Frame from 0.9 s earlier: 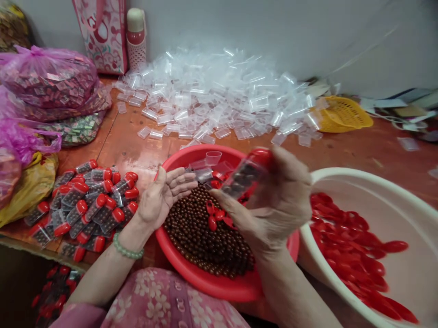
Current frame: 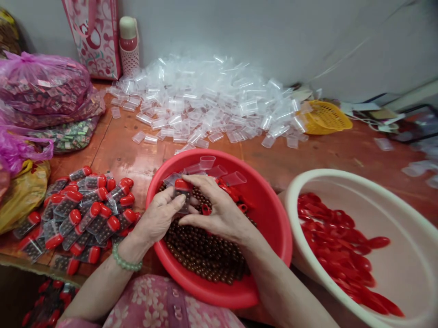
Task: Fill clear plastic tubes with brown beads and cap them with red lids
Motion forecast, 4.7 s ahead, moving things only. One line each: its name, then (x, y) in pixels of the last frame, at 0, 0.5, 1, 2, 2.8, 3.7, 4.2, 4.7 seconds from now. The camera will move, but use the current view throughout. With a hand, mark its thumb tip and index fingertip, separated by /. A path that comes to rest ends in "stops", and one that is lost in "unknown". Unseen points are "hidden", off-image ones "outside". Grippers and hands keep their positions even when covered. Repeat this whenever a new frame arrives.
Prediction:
bead-filled tube with red cap: (181, 196) (188, 199) (186, 198) (183, 201) (181, 211) (47, 227) (34, 214) (34, 220)
clear plastic tube: hidden hidden hidden hidden hidden (175, 185) (176, 182) (172, 196)
left hand: (193, 197)/(196, 192) (200, 203)/(196, 209) (199, 201)/(197, 208) (181, 182)/(195, 199) (183, 188)/(195, 194) (53, 210)/(73, 209) (44, 210)/(42, 199) (153, 210)/(160, 203)
right hand: (177, 214)/(179, 179) (189, 192)/(184, 195) (189, 187)/(187, 193) (191, 177)/(184, 181) (168, 214)/(173, 183) (215, 189)/(213, 168) (177, 188)/(182, 181) (178, 196)/(181, 198)

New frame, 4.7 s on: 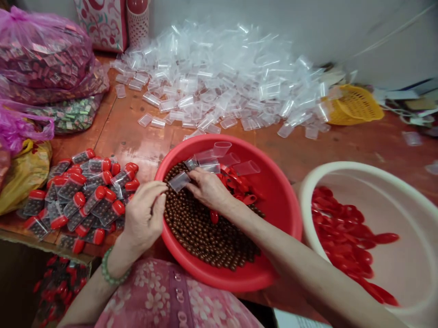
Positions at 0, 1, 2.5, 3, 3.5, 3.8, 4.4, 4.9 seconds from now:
clear plastic tube: (179, 182) hidden (217, 201) (217, 199) (222, 196) (212, 189) (205, 193) (201, 190)
red plastic lid: hidden hidden hidden hidden hidden (231, 192) (221, 183) (225, 190)
left hand: (160, 196)/(168, 189) (174, 196)/(186, 189) (214, 215)/(217, 188) (219, 209)/(217, 197) (223, 209)/(223, 202) (216, 202)/(214, 194) (216, 206)/(217, 195) (213, 201)/(214, 195)
right hand: (184, 183)/(187, 185) (187, 190)/(184, 195) (224, 217)/(216, 209) (219, 213)/(218, 210) (210, 210)/(211, 212) (226, 198)/(237, 209) (223, 190)/(219, 182) (231, 200)/(230, 198)

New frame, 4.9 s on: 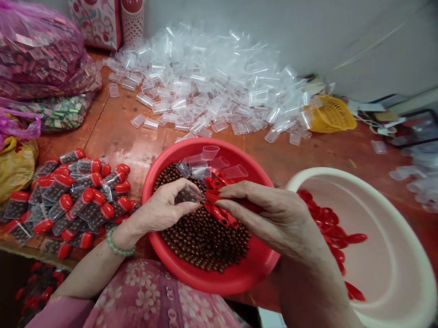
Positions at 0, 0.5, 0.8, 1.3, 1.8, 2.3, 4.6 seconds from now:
clear plastic tube: (189, 195) (185, 189) (182, 189) (177, 181) (185, 187) (185, 191) hidden
red plastic lid: (213, 195) (211, 188) (209, 204) (189, 199) (204, 179) hidden hidden
left hand: (202, 205)/(203, 199) (201, 198)/(198, 190) (202, 197)/(196, 191) (193, 189)/(189, 181) (191, 197)/(197, 187) (197, 205)/(205, 194) unknown
right hand: (218, 204)/(218, 203) (215, 196)/(212, 186) (210, 208)/(205, 197) (196, 189)/(196, 180) (204, 164)/(209, 155) (180, 176)/(182, 180) (187, 196)/(183, 185)

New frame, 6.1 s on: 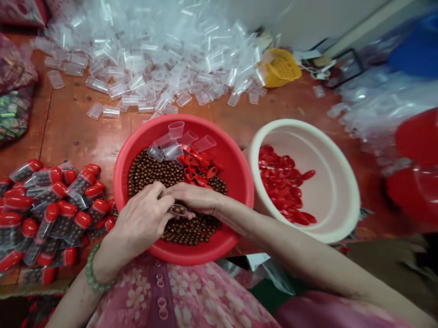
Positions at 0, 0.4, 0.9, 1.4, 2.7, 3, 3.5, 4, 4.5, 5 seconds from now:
clear plastic tube: (179, 210) (168, 192) (163, 188) (156, 190) (158, 193) (163, 193) stops
red plastic lid: hidden hidden (195, 175) (175, 181) (186, 170) (185, 171) (180, 181) (162, 186) (183, 181) (182, 182)
left hand: (171, 210)/(171, 209) (167, 199)/(170, 191) (168, 198)/(168, 187) (177, 194)/(166, 190) (170, 199)/(177, 190) (174, 202)/(178, 191) (174, 201)/(175, 197) (172, 203)/(179, 191) (172, 202)/(174, 197) (171, 200)/(173, 195)
right hand: (166, 200)/(170, 207) (189, 196)/(186, 198) (198, 173)/(196, 171) (182, 166)/(179, 160) (185, 175)/(186, 165) (183, 175)/(182, 165) (184, 186)/(177, 168) (169, 189)/(158, 182) (189, 182)/(180, 175) (190, 190)/(178, 182)

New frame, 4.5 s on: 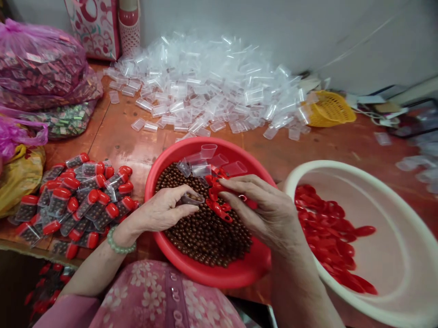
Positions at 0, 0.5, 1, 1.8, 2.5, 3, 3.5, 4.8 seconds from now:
clear plastic tube: (192, 199) (191, 197) (186, 197) (183, 195) (185, 202) (188, 198) (188, 197) (193, 201)
red plastic lid: (215, 191) (214, 192) (191, 190) (188, 187) (182, 189) (191, 191) (191, 191) (199, 194)
left hand: (200, 209)/(201, 206) (199, 207)/(201, 204) (198, 208)/(209, 196) (199, 202)/(203, 198) (203, 202)/(202, 201) (199, 199)/(205, 196) (185, 202)/(194, 202) (194, 200)/(198, 201)
right hand: (220, 194)/(213, 185) (220, 201)/(211, 190) (197, 195)/(190, 186) (177, 212)/(186, 181) (176, 203)/(179, 186) (185, 211)/(189, 179) (189, 200)/(188, 186) (199, 193)/(198, 189)

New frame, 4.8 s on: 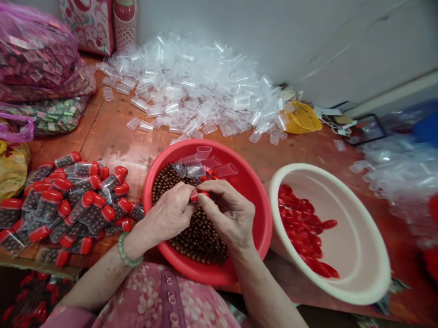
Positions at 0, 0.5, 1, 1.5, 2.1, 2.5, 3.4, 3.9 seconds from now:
clear plastic tube: (194, 202) hidden hidden hidden (212, 195) (204, 209) (201, 208) (211, 200)
red plastic lid: (199, 195) (202, 195) (204, 197) (199, 193) (209, 193) (207, 205) (205, 222) (205, 220)
right hand: (200, 194)/(199, 191) (195, 198)/(200, 192) (199, 197)/(202, 194) (198, 195)/(200, 195) (201, 197)/(211, 193) (213, 213)/(212, 211) (212, 225)/(202, 223) (211, 225)/(206, 224)

